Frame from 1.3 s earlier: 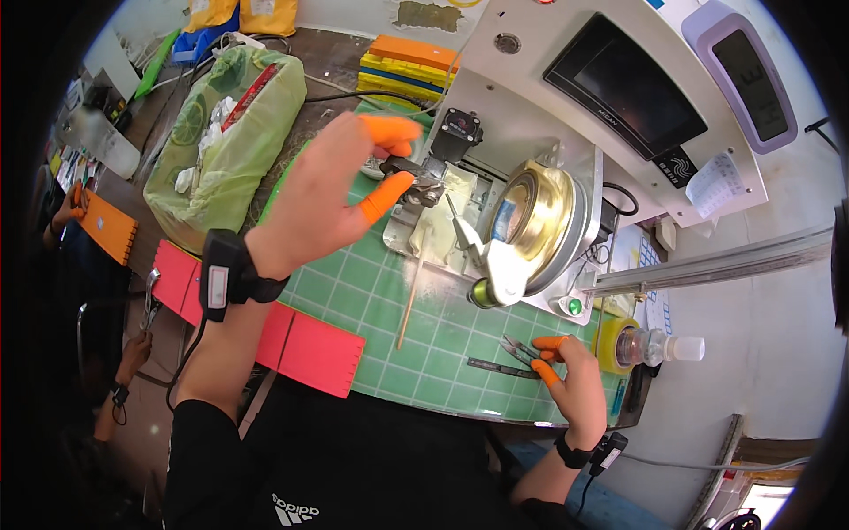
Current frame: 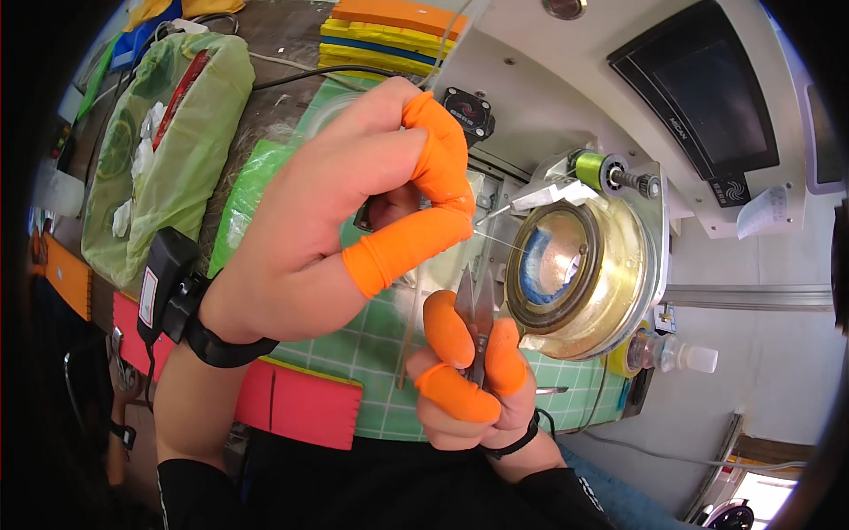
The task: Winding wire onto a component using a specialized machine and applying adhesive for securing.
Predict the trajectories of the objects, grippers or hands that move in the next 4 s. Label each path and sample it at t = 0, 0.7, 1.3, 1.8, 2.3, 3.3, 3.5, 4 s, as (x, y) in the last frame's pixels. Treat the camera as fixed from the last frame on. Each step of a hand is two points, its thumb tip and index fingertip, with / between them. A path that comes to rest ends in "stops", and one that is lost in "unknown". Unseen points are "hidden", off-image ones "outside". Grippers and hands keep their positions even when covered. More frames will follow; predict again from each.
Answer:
metal thread snips: (475, 318) (464, 290) (487, 456) (542, 426) (556, 363) (544, 373) stops
left hand: (452, 236)/(444, 221) (446, 239)/(438, 220) (445, 211)/(442, 205) (215, 260)/(220, 230) (196, 299)/(191, 259) (375, 227)/(423, 162) (374, 223)/(431, 155) (409, 253)/(423, 226)
right hand: (505, 305)/(449, 354) (490, 272)/(443, 299) (501, 471)/(456, 454) (543, 444)/(528, 427) (541, 371)/(548, 357) (455, 228)/(456, 205) stops

